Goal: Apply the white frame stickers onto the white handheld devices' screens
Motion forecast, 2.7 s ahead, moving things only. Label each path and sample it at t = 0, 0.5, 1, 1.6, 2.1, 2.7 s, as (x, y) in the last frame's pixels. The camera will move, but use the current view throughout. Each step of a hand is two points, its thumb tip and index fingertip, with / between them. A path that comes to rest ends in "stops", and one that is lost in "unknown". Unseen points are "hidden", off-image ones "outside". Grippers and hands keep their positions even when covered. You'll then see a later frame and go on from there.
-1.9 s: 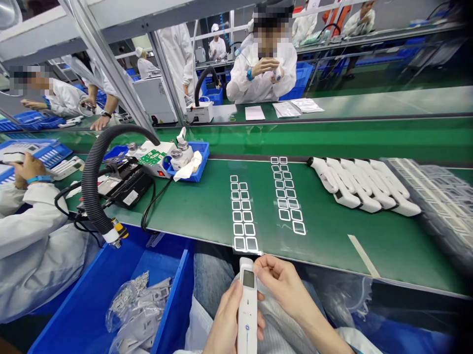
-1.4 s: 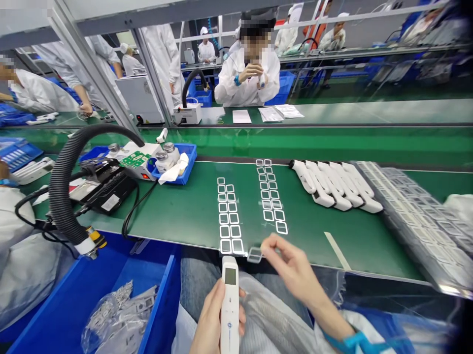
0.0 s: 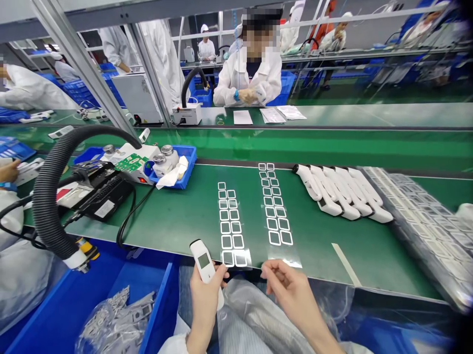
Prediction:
white handheld thermometer: (207, 274) (203, 283) (206, 276) (195, 271) (203, 313) (234, 331)
clear sheet of white frame stickers: (231, 225) (230, 241) (234, 240) (227, 234) stops
white frame sticker: (240, 259) (242, 286) (244, 284) (254, 281) (260, 307) (268, 312)
white frame sticker: (228, 259) (228, 286) (230, 282) (224, 276) stops
white frame sticker: (222, 186) (221, 199) (227, 197) (220, 194) stops
left hand: (225, 263)/(215, 264) (220, 270)/(211, 267) (222, 263)/(211, 261) (213, 261)/(203, 257) (192, 291)/(211, 289) (227, 302)/(250, 324)
right hand: (263, 264)/(264, 274) (246, 273)/(250, 275) (247, 272)/(247, 279) (261, 271)/(268, 287) (265, 295)/(274, 308) (274, 298)/(285, 316)

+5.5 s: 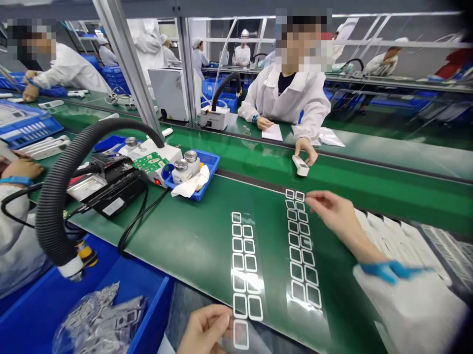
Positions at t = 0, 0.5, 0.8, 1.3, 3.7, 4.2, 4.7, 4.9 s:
white handheld thermometer: hidden hidden hidden hidden hidden (98, 308) outside outside
clear sheet of white frame stickers: (245, 270) (248, 276) (247, 273) (247, 271) (245, 251) stops
white frame sticker: (241, 333) (249, 345) (250, 340) (249, 344) hidden hidden hidden outside
left hand: (232, 313)/(237, 317) (245, 321)/(244, 325) (246, 320)/(243, 320) (244, 321)/(239, 317) unknown
right hand: (307, 199)/(306, 197) (264, 332)/(257, 341) (258, 327)/(254, 346) (258, 332)/(257, 346) unknown

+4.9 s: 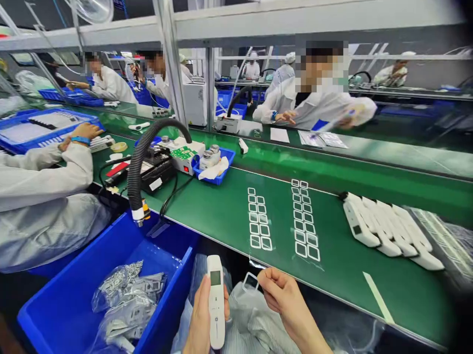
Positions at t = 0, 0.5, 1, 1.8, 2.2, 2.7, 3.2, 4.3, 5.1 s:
white handheld thermometer: (216, 301) (241, 303) (247, 299) (245, 299) (252, 290) (287, 253) (315, 167) (360, 158) (310, 125)
clear sheet of white frame stickers: (259, 222) (259, 222) (259, 222) (259, 222) (259, 222) (259, 222) (259, 222) (261, 201) (260, 201)
white frame sticker: (251, 282) (257, 290) (256, 289) (242, 286) (246, 285) (266, 283) hidden hidden hidden
left hand: (209, 273)/(226, 281) (218, 274)/(233, 292) (226, 277)/(240, 292) (236, 281)/(242, 290) (246, 285)/(251, 294) (268, 296)/(272, 294) (252, 179)/(252, 175) (258, 169)/(250, 169) (254, 169)/(251, 169)
right hand: (256, 271)/(263, 285) (262, 277)/(269, 287) (260, 276)/(267, 287) (249, 278)/(245, 286) (256, 275)/(246, 269) (275, 290)/(261, 266) (312, 193)/(314, 193) (353, 174)/(354, 174) (260, 178)/(259, 185)

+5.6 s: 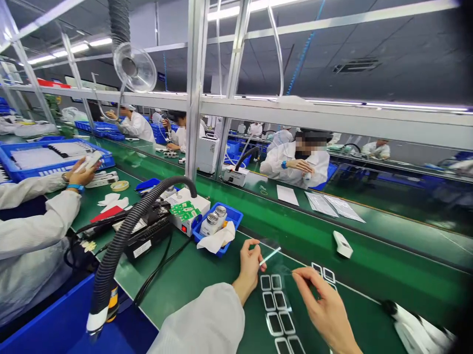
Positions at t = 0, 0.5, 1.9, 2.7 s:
clear sheet of white frame stickers: (278, 313) (287, 322) (297, 314) (294, 321)
white frame sticker: hidden (301, 255) (347, 269) (331, 265)
left hand: (263, 242)/(260, 244) (270, 246)/(269, 250) (296, 271)/(291, 276) (297, 274)/(294, 277)
right hand: (293, 276)/(292, 277) (297, 286)/(304, 263) (329, 285)/(345, 275) (321, 288)/(330, 268)

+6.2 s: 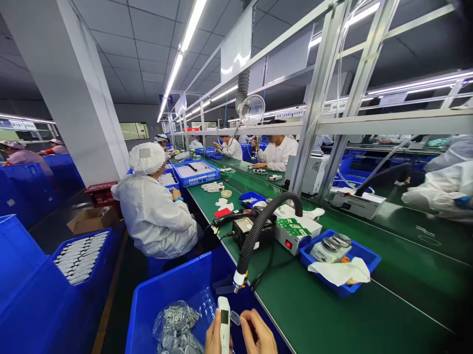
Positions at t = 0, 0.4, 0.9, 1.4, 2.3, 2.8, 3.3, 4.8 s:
white handheld thermometer: (224, 325) outside outside outside outside hidden hidden outside
white frame sticker: (235, 318) outside outside outside outside outside hidden hidden
left hand: (230, 320)/(227, 328) (230, 330)/(242, 350) outside outside outside outside outside (468, 345)/outside
right hand: (240, 316)/(238, 326) outside outside outside outside outside unknown

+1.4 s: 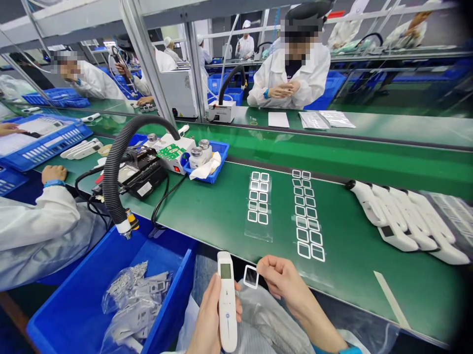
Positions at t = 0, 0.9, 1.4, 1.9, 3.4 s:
white handheld thermometer: (227, 300) (225, 301) (237, 293) (279, 236) (319, 136)
white frame sticker: (251, 276) (231, 273) (244, 277) hidden hidden
left hand: (220, 272)/(238, 287) (226, 272)/(239, 288) (252, 286)/(253, 295) (270, 241)/(267, 250) (255, 168)/(257, 173)
right hand: (254, 261)/(262, 274) (243, 275)/(233, 270) (244, 260)/(236, 260) (287, 256)/(270, 242) (271, 171)/(272, 178)

